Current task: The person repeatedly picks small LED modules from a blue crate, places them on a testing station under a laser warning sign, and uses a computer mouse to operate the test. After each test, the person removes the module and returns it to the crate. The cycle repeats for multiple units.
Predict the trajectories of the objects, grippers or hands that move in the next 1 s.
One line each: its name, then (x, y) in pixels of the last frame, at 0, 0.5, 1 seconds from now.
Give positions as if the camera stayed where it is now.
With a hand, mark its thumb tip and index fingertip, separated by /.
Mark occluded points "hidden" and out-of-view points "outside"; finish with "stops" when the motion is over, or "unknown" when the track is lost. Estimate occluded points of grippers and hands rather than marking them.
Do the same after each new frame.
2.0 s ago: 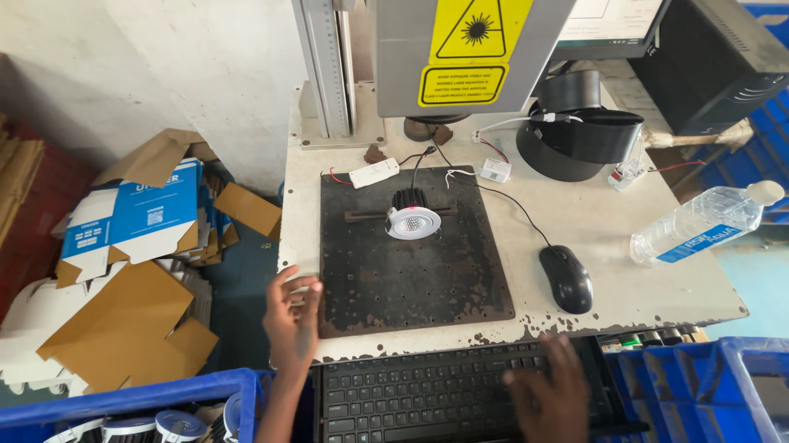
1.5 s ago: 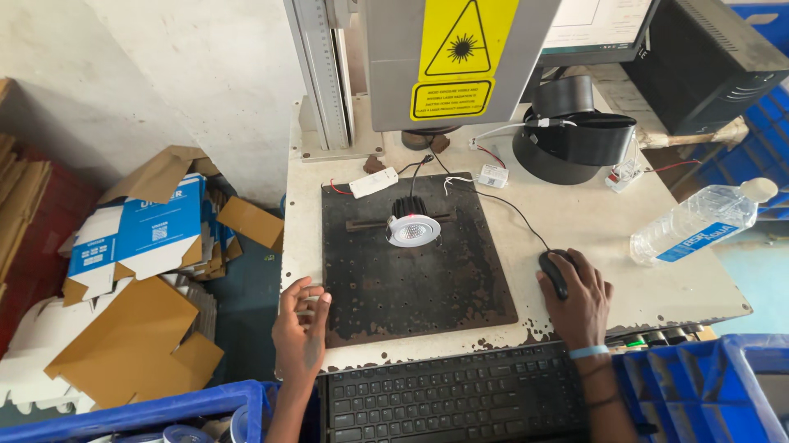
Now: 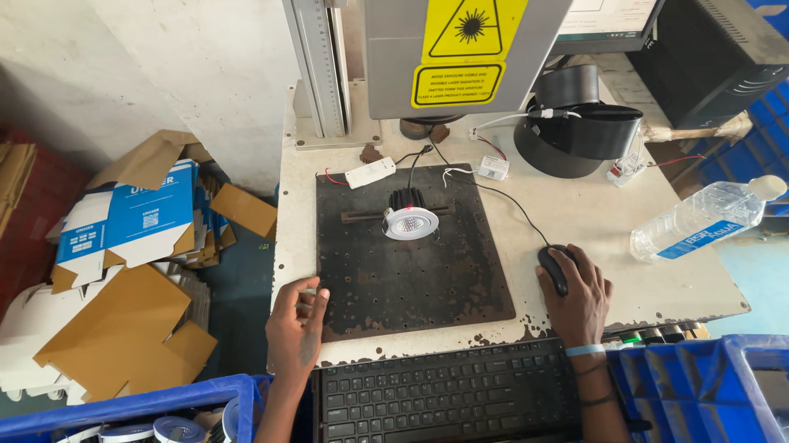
left hand: (325, 292)/(316, 281) (327, 292)/(319, 281) (357, 279)/(320, 244)

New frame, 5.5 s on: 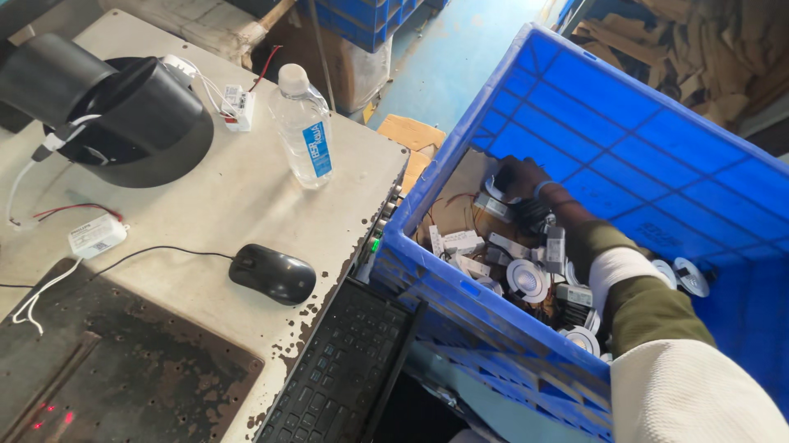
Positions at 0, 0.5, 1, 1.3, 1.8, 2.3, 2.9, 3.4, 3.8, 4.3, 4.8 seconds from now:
white LED downlight with driver: (501, 186) (623, 100) outside outside (24, 397) (44, 400) (26, 424) (27, 418) (21, 420) (40, 406) (39, 408)
right hand: (499, 198)/(494, 160) (668, 111)/(660, 81) unknown

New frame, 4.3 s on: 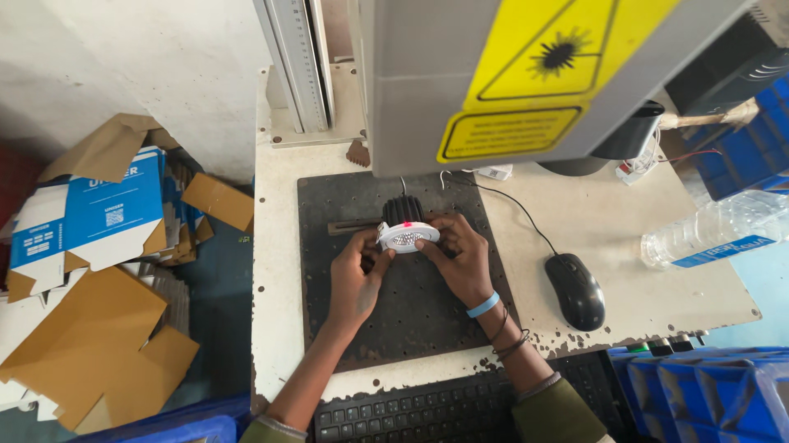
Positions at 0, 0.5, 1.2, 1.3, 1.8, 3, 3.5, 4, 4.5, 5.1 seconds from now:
black wired computer mouse: (576, 292) (576, 292) (576, 292) (576, 292) (576, 292) (576, 292) (576, 292) (570, 281) stops
left hand: (392, 251)/(383, 235) (395, 256)/(386, 239) (396, 257)/(386, 241) (395, 258)/(387, 240) (395, 257)/(388, 240) (385, 263)/(369, 237) (314, 278)/(306, 262) (318, 274)/(315, 263) (319, 276)/(318, 268) (322, 277)/(320, 270)
right hand: (418, 243)/(430, 224) (425, 249)/(435, 244) (422, 250)/(433, 233) (422, 249)/(434, 224) (423, 251)/(436, 234) (449, 297)/(471, 256) (490, 414)/(500, 400) (541, 278)/(555, 257) (538, 274)/(547, 249) (540, 277)/(546, 252)

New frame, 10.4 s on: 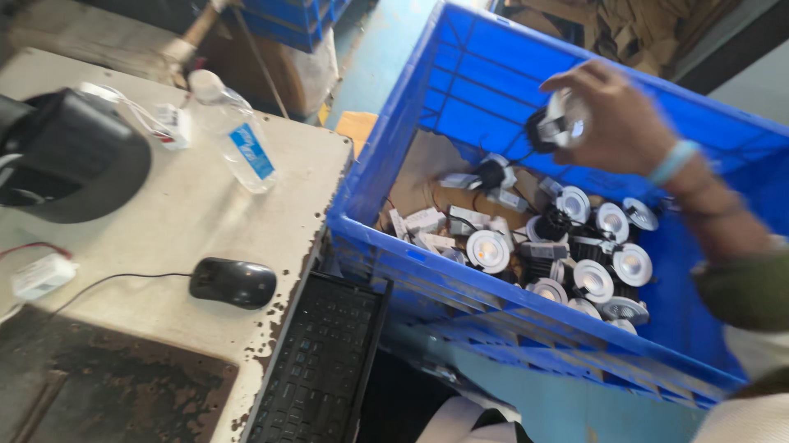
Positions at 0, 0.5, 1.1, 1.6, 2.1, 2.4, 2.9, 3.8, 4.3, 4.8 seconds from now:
white LED downlight with driver: (558, 123) (472, 74) (638, 2) (290, 171) (39, 293) outside (17, 442) outside outside outside
right hand: (554, 157)/(543, 90) (475, 113)/(437, 9) (598, 113)/(593, 55) (304, 63)/(305, 10) outside/(11, 257) (36, 408)/(45, 386) (85, 407)/(63, 376) (99, 414)/(94, 388) (114, 405)/(109, 395) (103, 416)/(103, 399)

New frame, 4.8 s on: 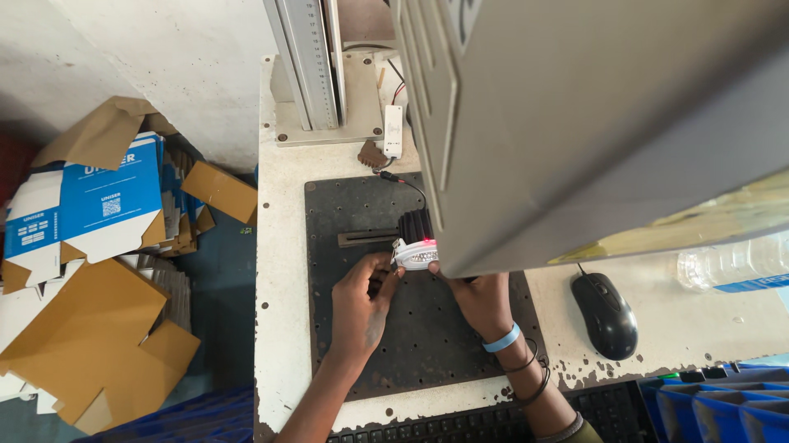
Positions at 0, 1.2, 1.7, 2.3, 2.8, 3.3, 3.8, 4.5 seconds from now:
black wired computer mouse: (604, 315) (604, 315) (604, 315) (594, 296) (600, 290) (602, 304) stops
left hand: (401, 272)/(397, 261) (330, 316)/(294, 283) (323, 323)/(306, 300) (330, 325)/(322, 308) (331, 324)/(327, 309) (330, 325)/(328, 314) (332, 327)/(330, 317) (331, 323)/(326, 311)
right hand: (432, 267)/(442, 259) (499, 435)/(511, 418) (550, 363)/(555, 356) (567, 280)/(575, 268) (576, 271)/(586, 262) (572, 295)/(590, 272) stops

